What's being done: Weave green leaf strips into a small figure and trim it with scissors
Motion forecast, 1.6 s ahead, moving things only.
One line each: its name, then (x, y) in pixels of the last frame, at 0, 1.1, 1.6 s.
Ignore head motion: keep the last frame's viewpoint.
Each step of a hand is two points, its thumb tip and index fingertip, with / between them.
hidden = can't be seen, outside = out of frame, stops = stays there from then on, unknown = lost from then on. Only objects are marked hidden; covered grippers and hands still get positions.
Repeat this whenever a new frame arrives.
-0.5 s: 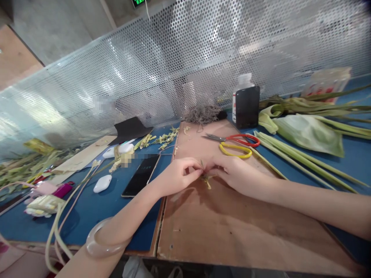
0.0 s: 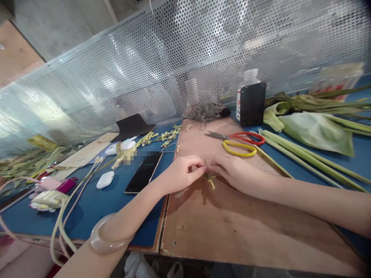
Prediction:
right hand: (212, 166)/(216, 174) (212, 170)/(208, 175) (211, 167)/(216, 175)

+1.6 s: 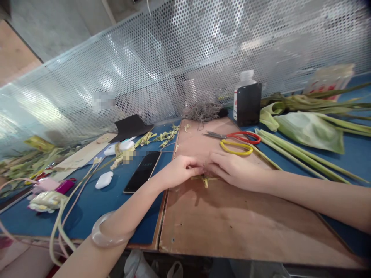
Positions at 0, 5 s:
scissors with red and yellow handles: (230, 139) (243, 173)
small woven green leaf figure: (206, 178) (198, 185)
right hand: (208, 166)/(213, 173) (243, 178)/(248, 182)

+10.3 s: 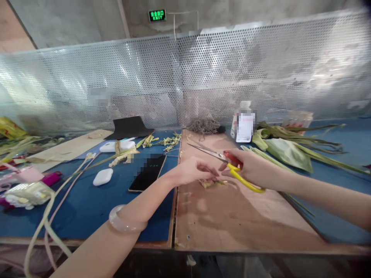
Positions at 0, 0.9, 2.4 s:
scissors with red and yellow handles: (230, 164) (225, 157) (224, 161)
left hand: (218, 178)/(221, 177) (216, 169)/(216, 170) (220, 173)/(213, 175)
right hand: (227, 171)/(226, 167) (216, 172)/(218, 168) (216, 179)/(218, 170)

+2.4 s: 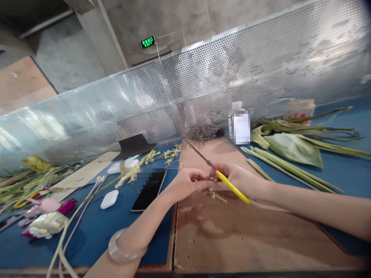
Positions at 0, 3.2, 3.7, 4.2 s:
scissors with red and yellow handles: (217, 171) hidden hidden (246, 183)
small woven green leaf figure: (214, 193) (214, 198) (216, 199) (217, 202)
left hand: (215, 184)/(211, 185) (213, 192)/(212, 192) (212, 194)/(213, 193) (212, 193)/(214, 195)

